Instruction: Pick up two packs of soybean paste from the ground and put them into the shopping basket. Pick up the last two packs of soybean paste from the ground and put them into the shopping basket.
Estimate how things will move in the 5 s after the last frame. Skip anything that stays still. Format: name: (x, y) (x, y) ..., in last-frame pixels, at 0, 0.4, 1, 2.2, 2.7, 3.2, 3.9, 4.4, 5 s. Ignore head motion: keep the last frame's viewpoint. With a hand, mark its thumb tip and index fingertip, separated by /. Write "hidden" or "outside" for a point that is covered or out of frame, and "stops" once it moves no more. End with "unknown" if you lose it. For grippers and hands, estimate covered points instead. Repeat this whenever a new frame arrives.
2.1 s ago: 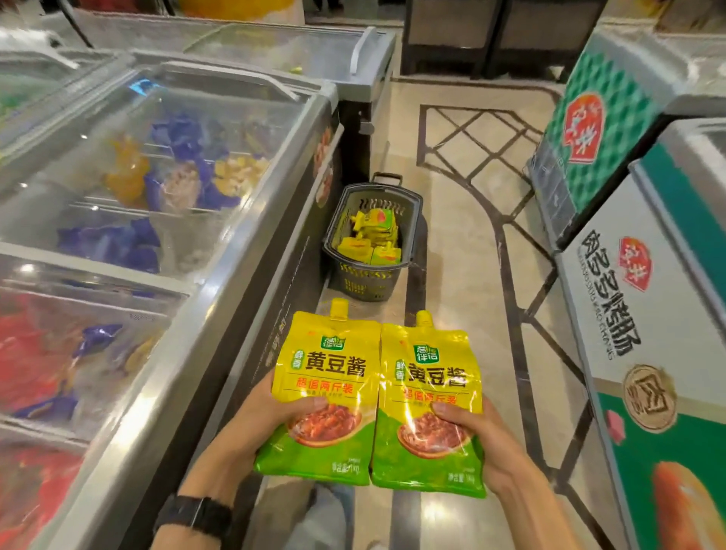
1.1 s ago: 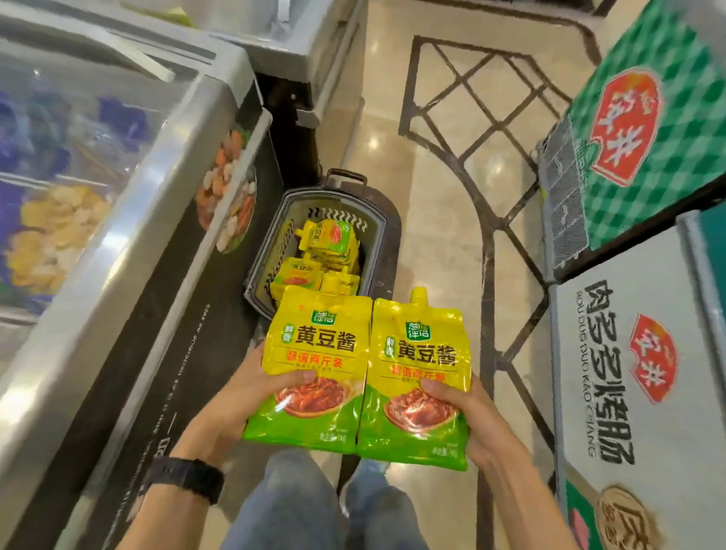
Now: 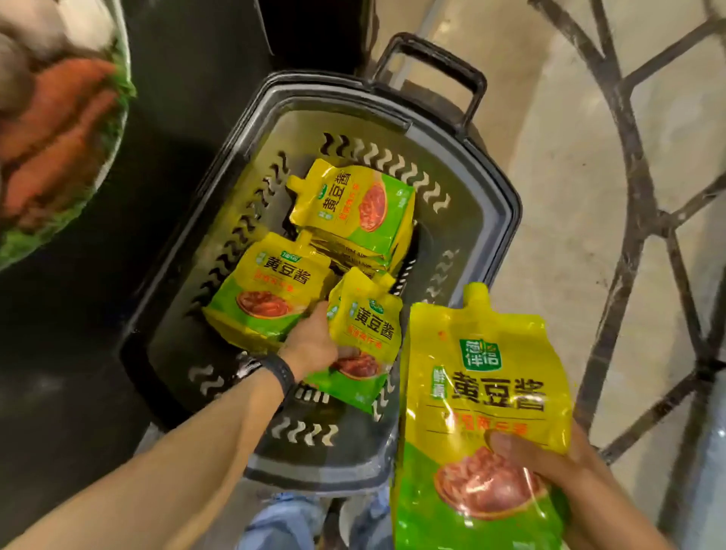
yellow-green soybean paste pouch: (361, 338) (351, 335) (354, 331) (343, 328) (342, 335) (343, 326) (347, 345) stops
yellow-green soybean paste pouch: (485, 431) (407, 247) (365, 202) (356, 204) stops
left hand: (358, 355)/(334, 310) (358, 355)/(360, 322) (355, 350)/(361, 315) (293, 318)/(295, 290) (286, 316)/(297, 278) (296, 320)/(308, 277) unknown
right hand: (506, 473)/(483, 384) (395, 237)/(380, 192) (332, 219)/(318, 190) (329, 340)/(338, 320) (307, 352)/(326, 311) (318, 328)/(338, 276) unknown

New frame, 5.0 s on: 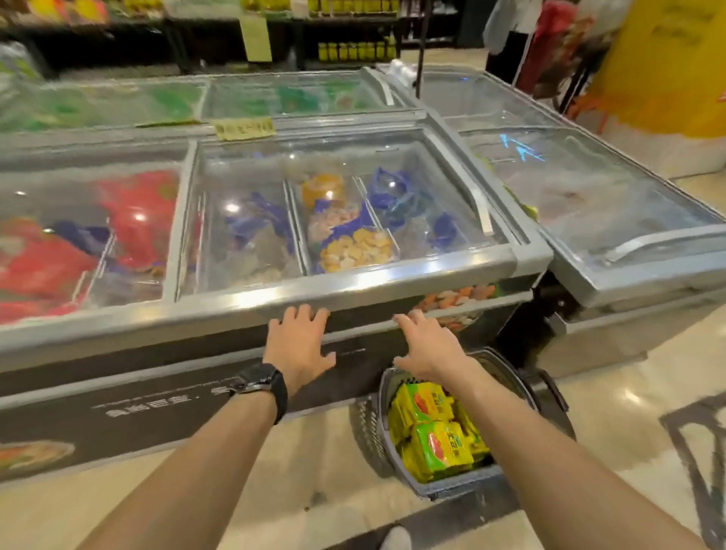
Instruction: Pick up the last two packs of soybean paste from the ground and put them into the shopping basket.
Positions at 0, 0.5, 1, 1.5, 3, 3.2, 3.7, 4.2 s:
left hand: (338, 350)/(328, 310) outside outside outside unknown
right hand: (393, 359)/(396, 314) (35, 498)/(30, 440) outside outside outside outside outside outside

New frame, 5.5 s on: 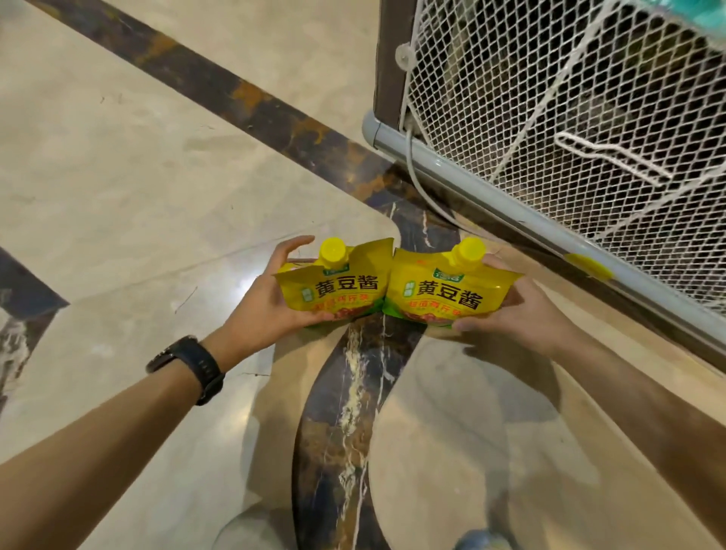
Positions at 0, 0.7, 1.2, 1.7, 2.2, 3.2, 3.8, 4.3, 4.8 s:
yellow-green soybean paste pouch: (336, 284) (322, 305) (322, 305) (326, 313) (325, 351) hidden hidden hidden hidden
yellow-green soybean paste pouch: (449, 288) (446, 259) (426, 299) (421, 304) (441, 365) hidden hidden hidden hidden
left hand: (337, 315)/(315, 243) (311, 307)/(300, 288) (316, 314)/(298, 287) (331, 327)/(319, 302) (327, 375)/(310, 334) unknown
right hand: (457, 331)/(456, 267) (447, 293)/(448, 248) (436, 311)/(430, 285) (415, 323)/(415, 291) (430, 386)/(431, 344) unknown

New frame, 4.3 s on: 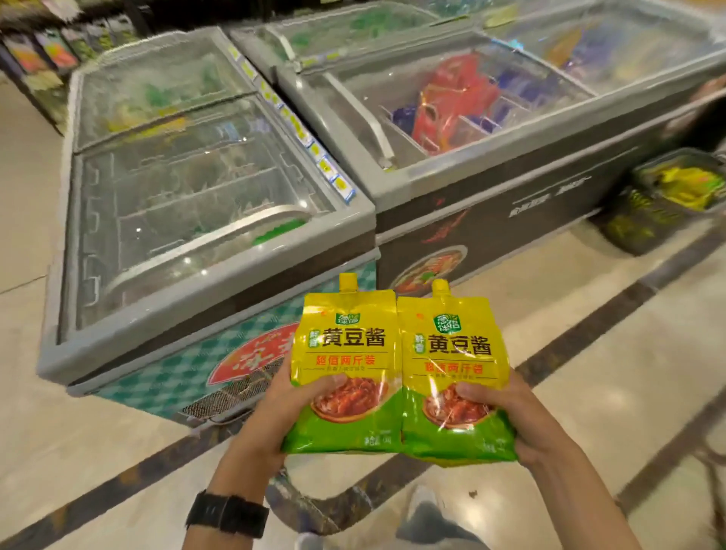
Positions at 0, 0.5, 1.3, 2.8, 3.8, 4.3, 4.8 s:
yellow-green soybean paste pouch: (346, 371) (486, 302) (538, 185) (695, 89) (687, 145) (660, 187) (653, 195)
yellow-green soybean paste pouch: (455, 378) (600, 333) (610, 209) outside outside (698, 191) (682, 207)
left hand: (348, 392)/(330, 352) (497, 302)/(484, 282) (551, 157)/(539, 175) (718, 60)/(698, 86) (707, 129)/(682, 138) (671, 180)/(660, 176) (659, 188)/(649, 178)
right hand: (458, 407)/(444, 363) (615, 338)/(589, 317) (596, 193)/(612, 199) outside outside (702, 182)/(702, 189) (683, 198)/(702, 203)

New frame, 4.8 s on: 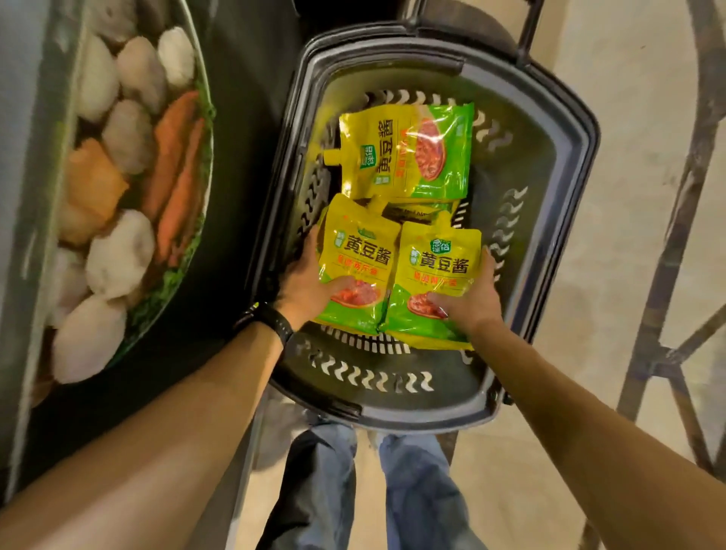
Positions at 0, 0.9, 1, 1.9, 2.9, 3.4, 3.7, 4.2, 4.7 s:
yellow-green soybean paste pouch: (356, 265) (336, 280) (335, 284) (343, 263) stops
yellow-green soybean paste pouch: (432, 284) (433, 294) (431, 300) (444, 279) stops
left hand: (353, 279)/(313, 222) (364, 293)/(365, 255) (362, 297)/(362, 261) (356, 321)/(334, 245) (395, 446)/(315, 441) (377, 410)/(318, 434) (380, 391)/(324, 417) (379, 390)/(357, 399) (384, 375)/(334, 403)
right hand: (424, 298)/(470, 252) (411, 302)/(426, 259) (408, 313)/(422, 268) (479, 251)/(500, 156) (565, 223)/(515, 120) (486, 99)/(449, 4) (505, 95)/(446, 18) (493, 86)/(433, 16) (496, 95)/(438, 17)

